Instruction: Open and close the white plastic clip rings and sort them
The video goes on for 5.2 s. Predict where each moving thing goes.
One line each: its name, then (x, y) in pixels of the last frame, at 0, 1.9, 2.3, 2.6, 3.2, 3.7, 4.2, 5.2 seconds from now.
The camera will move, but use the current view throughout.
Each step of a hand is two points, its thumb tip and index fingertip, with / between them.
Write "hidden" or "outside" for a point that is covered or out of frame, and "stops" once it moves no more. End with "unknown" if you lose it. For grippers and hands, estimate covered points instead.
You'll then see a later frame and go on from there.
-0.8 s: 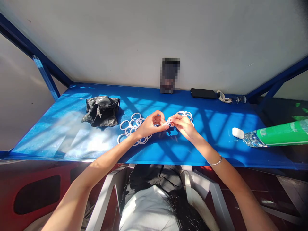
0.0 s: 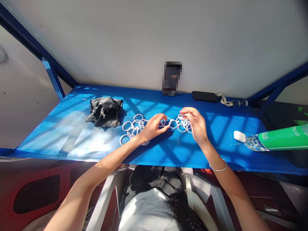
white plastic clip ring: hidden (151, 104) (157, 106) (159, 107) (152, 116) (161, 117) (164, 121) (164, 120)
left hand: (170, 126)/(168, 122) (152, 105)/(145, 105) (158, 109)/(152, 109) (160, 111)/(154, 110) (158, 107)/(159, 114) (161, 114)/(164, 117) (164, 118)/(167, 121) (167, 118)/(167, 122)
right hand: (185, 113)/(180, 114) outside (163, 117)/(162, 110) (159, 117)/(159, 115) (157, 123)/(155, 120) (164, 119)/(163, 124) (169, 118)/(167, 125) (170, 118)/(170, 126)

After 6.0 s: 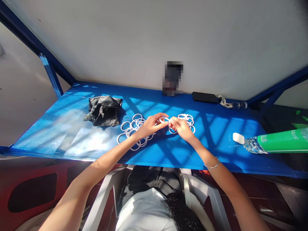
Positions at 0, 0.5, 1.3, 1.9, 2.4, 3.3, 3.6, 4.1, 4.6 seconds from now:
white plastic clip ring: (165, 120) (182, 117) hidden hidden hidden hidden hidden hidden hidden
white plastic clip ring: (152, 121) (152, 121) (156, 121) (164, 125) (167, 123) (168, 124) (169, 124) (181, 119) (182, 117)
left hand: (170, 122)/(169, 118) (154, 119)/(153, 118) (161, 123)/(160, 118) (168, 128)/(167, 123) (171, 126)/(170, 125) (171, 127)/(170, 126) (171, 126)/(170, 127) (157, 115)/(157, 116) (152, 128)/(152, 120)
right hand: (170, 117)/(171, 127) (189, 115)/(191, 121) (189, 114)/(188, 118) (166, 126)/(168, 127) (170, 120)/(171, 125) (173, 119)/(174, 126) (172, 119)/(172, 125) (182, 113)/(183, 117) (189, 117)/(188, 119)

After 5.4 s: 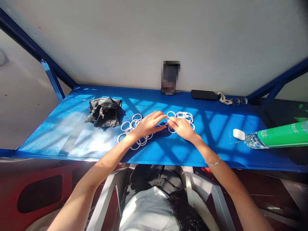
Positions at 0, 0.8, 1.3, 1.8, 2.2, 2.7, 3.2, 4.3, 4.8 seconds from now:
white plastic clip ring: (163, 122) (161, 120) (162, 121) (169, 118) (181, 115) hidden hidden hidden hidden
white plastic clip ring: hidden hidden hidden hidden hidden (149, 109) (161, 119) (165, 122) (172, 117)
left hand: (166, 125)/(167, 118) (167, 119)/(165, 123) (168, 121)/(165, 123) (158, 115)/(158, 111) (136, 113)/(138, 114) (145, 106)/(145, 106) (158, 116)/(158, 117) (164, 121)/(162, 122) (157, 122)/(162, 114)
right hand: (167, 120)/(168, 124) (166, 120)/(168, 125) (169, 119)/(169, 125) (172, 114)/(176, 120) (181, 113)/(182, 117) (174, 114)/(176, 120) (165, 123)/(163, 120) (165, 122)/(168, 122) (173, 116)/(173, 117)

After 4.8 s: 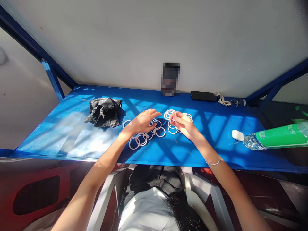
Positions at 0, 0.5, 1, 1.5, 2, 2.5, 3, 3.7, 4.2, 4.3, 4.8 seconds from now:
white plastic clip ring: (172, 117) (165, 121) (163, 119) (159, 127) (163, 121) (164, 121) (164, 121) (180, 115) hidden hidden hidden
left hand: (157, 122)/(162, 115) (168, 127)/(172, 117) (167, 120)/(168, 118) (160, 117)/(164, 118) (165, 123)/(167, 117) (166, 120)/(167, 117) (166, 120)/(167, 116) (155, 120)/(157, 123) (163, 119)/(161, 121) (164, 119)/(162, 121) (170, 128)/(164, 127)
right hand: (173, 117)/(173, 118) (169, 122)/(171, 122) (170, 116)/(169, 124) (162, 124)/(166, 133) (166, 119)/(168, 128) (168, 118)/(168, 125) (167, 118)/(169, 125) (185, 115)/(185, 119) (170, 119)/(171, 124) (166, 122)/(168, 127) (170, 117)/(172, 124)

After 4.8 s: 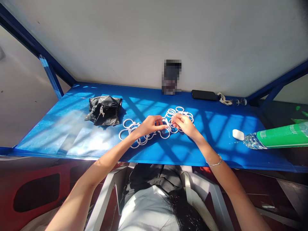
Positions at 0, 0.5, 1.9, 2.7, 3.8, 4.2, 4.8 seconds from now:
white plastic clip ring: (166, 123) (164, 121) (165, 117) (168, 119) (177, 116) (182, 117) hidden
white plastic clip ring: hidden hidden hidden hidden (155, 117) (154, 118) (168, 119)
left hand: (171, 127)/(164, 126) (170, 127)/(164, 129) (170, 122)/(166, 123) (172, 122)/(167, 126) (165, 120)/(162, 113) (154, 121)/(154, 119) (169, 126)/(170, 113)
right hand: (172, 116)/(172, 123) (171, 118)/(172, 125) (168, 121)/(168, 124) (173, 116)/(174, 120) (178, 112)/(180, 114) (187, 112)/(185, 114) (170, 116)/(169, 122)

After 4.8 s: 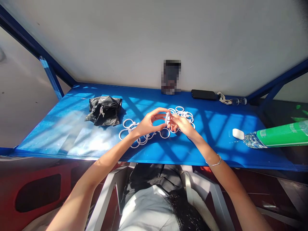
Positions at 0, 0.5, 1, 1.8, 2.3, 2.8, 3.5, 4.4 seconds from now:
white plastic clip ring: (167, 119) (164, 117) (166, 119) (166, 120) (178, 113) (180, 115) hidden hidden
white plastic clip ring: (165, 133) (165, 133) (165, 133) (165, 133) (165, 133) (166, 131) (171, 123) (164, 119)
left hand: (169, 125)/(169, 113) (169, 117)/(166, 118) (170, 121)/(164, 130) (170, 120)/(160, 130) (170, 137)/(168, 123) (167, 136)/(168, 129) (169, 129)/(173, 117) (172, 121)/(169, 119)
right hand: (170, 116)/(168, 121) (170, 117)/(171, 120) (171, 115)/(172, 123) (171, 115)/(171, 122) (182, 112)/(182, 116) (184, 113)/(185, 115) (173, 114)/(170, 122) (168, 118)/(166, 118)

